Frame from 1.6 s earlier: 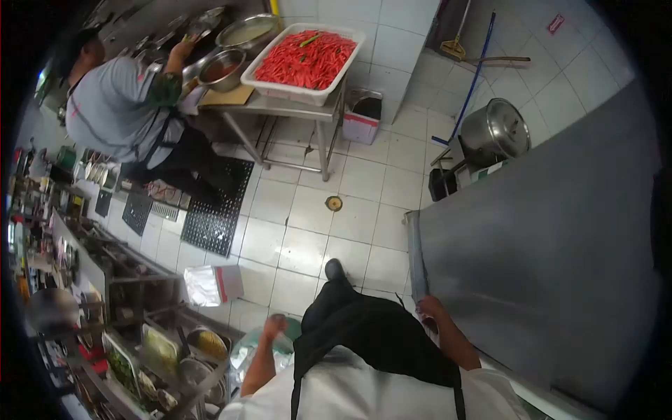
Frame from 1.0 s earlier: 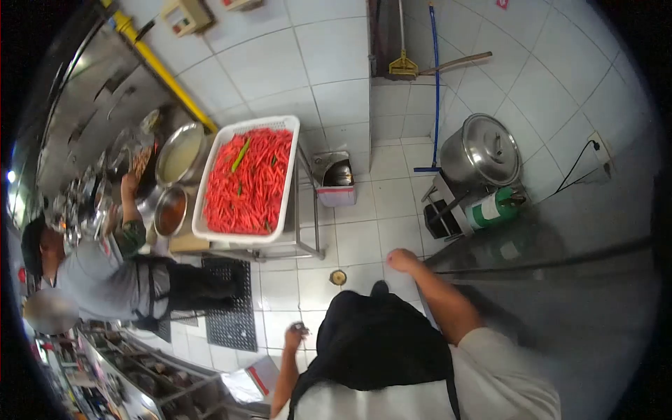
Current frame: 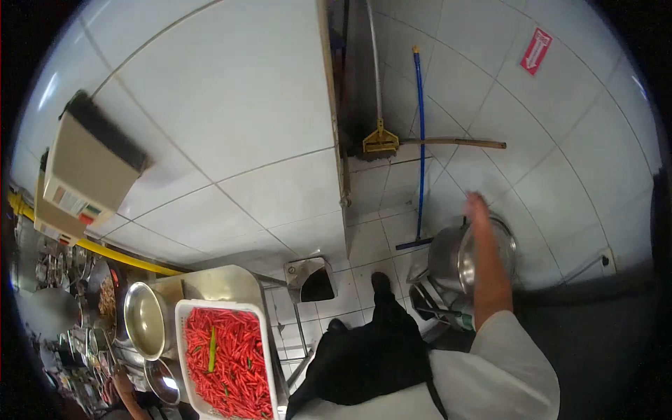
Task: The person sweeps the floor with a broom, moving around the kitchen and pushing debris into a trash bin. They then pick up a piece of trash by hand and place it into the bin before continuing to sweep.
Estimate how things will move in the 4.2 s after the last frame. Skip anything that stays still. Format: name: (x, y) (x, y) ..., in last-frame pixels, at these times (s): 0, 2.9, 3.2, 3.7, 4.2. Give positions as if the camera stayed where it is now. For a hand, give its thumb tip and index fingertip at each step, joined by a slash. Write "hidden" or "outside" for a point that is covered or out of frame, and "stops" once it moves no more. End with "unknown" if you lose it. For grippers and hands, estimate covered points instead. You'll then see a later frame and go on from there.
wooden-handled broom with black bristles: (446, 141) (402, 254) (369, 272) (337, 288) (353, 358)
left hand: (161, 337)/(161, 334) (415, 307)/(406, 301) (371, 320)/(364, 319) (345, 307)/(343, 307) (355, 363)/(355, 366)

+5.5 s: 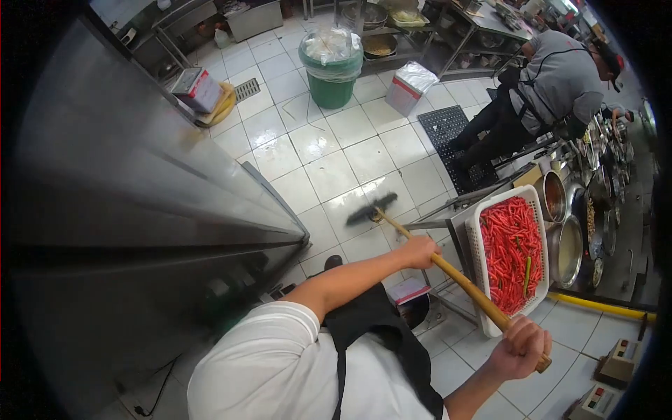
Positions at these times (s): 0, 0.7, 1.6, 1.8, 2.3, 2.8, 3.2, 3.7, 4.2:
wooden-handled broom with black bristles: (436, 258) (378, 143) (310, 73) (282, 75) (289, 30) outside outside outside outside
left hand: (434, 260)/(431, 258) (372, 149)/(364, 152) (328, 103)/(322, 106) (293, 97)/(288, 101) (289, 72)/(284, 79) outside outside outside outside
right hand: (536, 331)/(521, 348) (438, 138)/(440, 156) (325, 11)/(336, 24) (288, 36)/(293, 42) outside unknown

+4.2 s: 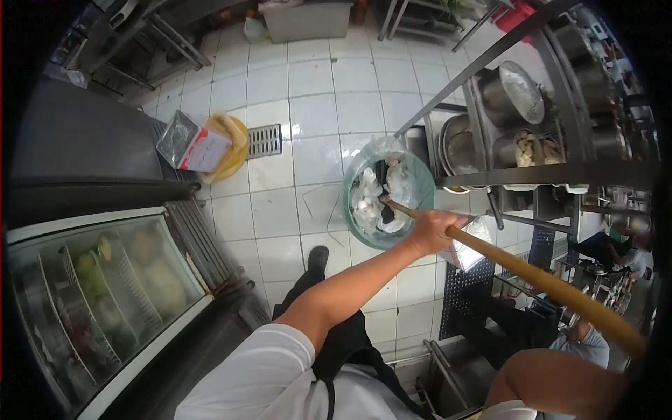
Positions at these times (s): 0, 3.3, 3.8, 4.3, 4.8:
wooden-handled broom with black bristles: (462, 236) (418, 281) (477, 352) (481, 376) (473, 400)
thin bent strip of trash: (327, 213) (308, 212) (340, 182) (374, 156) hidden
left hand: (464, 222)/(447, 227) (313, 220)/(311, 222) (381, 287)/(376, 287) (433, 291)/(423, 285) (423, 322)/(423, 302)

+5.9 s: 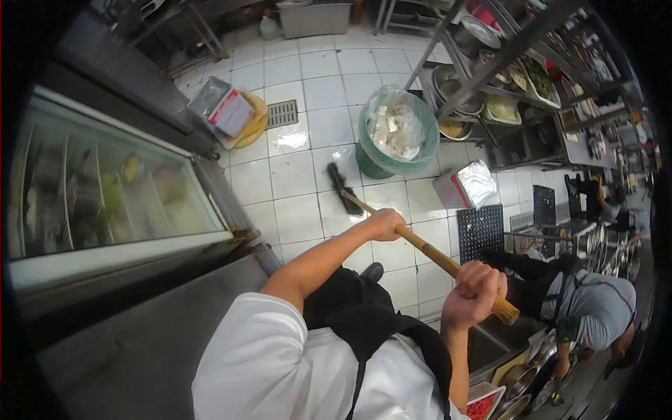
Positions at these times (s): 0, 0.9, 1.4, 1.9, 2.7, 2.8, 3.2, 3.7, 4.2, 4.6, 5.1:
wooden-handled broom with black bristles: (407, 234) (409, 259) (365, 222) (305, 190) (309, 120) (320, 91) (333, 67) outside outside outside outside
left hand: (411, 231)/(396, 232) (406, 260)/(406, 259) (384, 221)/(369, 224) (320, 187)/(318, 187) (326, 131)/(320, 134) (333, 108)/(325, 112) (342, 91)/(334, 97) (356, 15)/(351, 15) outside outside (214, 6)/(212, 8)
right hand: (497, 274)/(485, 292) (501, 326)/(485, 340) (446, 329)/(443, 332) (338, 240)/(345, 250) (346, 142)/(357, 151) (367, 100)/(382, 111) (355, 33)/(377, 40) outside outside outside outside

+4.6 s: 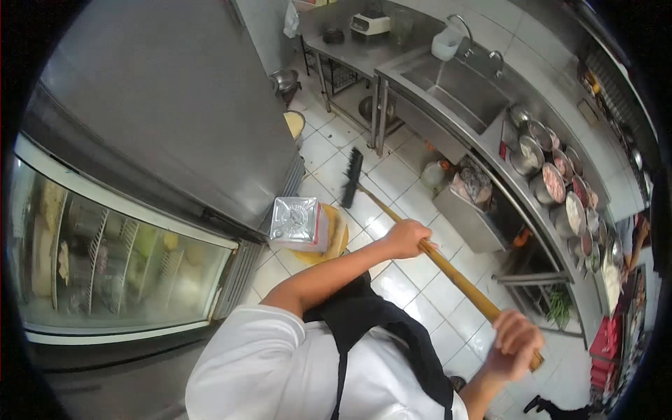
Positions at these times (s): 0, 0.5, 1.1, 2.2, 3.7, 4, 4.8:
wooden-handled broom with black bristles: (425, 247) (372, 131) (396, 127) (408, 134) (445, 113) (423, 130) (401, 125)
left hand: (435, 247)/(419, 243) (380, 144)/(374, 146) (405, 153)/(405, 149) (405, 163)/(408, 163) (448, 138)/(448, 136) (428, 150)/(425, 151) (405, 143)/(399, 146)
right hand: (529, 343)/(512, 351) (429, 116)/(430, 134) (457, 95)/(459, 101) (467, 116)/(467, 125) (497, 101)/(491, 113) (446, 129)/(445, 137) (446, 126)/(452, 139)

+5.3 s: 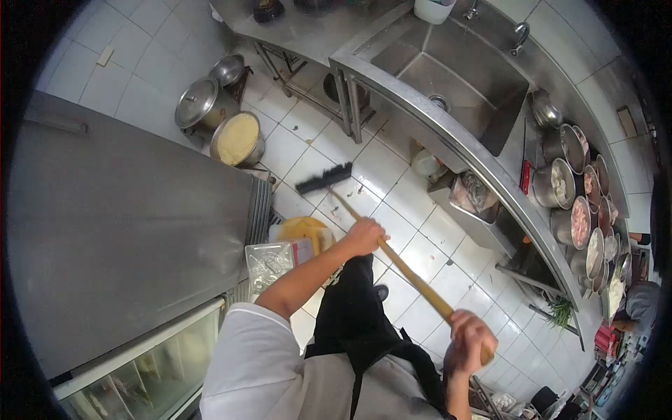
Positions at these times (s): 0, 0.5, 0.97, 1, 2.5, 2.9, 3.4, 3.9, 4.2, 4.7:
wooden-handled broom with black bristles: (384, 247) (328, 220) (408, 296) (412, 302) (356, 386) outside (365, 406) outside (432, 402) outside
left hand: (386, 238)/(380, 238) (329, 203)/(324, 205) (408, 273)/(404, 275) (412, 279)/(408, 281) (382, 369)/(375, 363) (347, 409)/(341, 402) (385, 381)/(379, 377) outside/(379, 417) (441, 381)/(435, 376) outside
right hand: (472, 329)/(466, 346) (356, 284)/(371, 291) (464, 389)/(473, 396) (467, 396)/(475, 403) outside outside outside outside outside outside

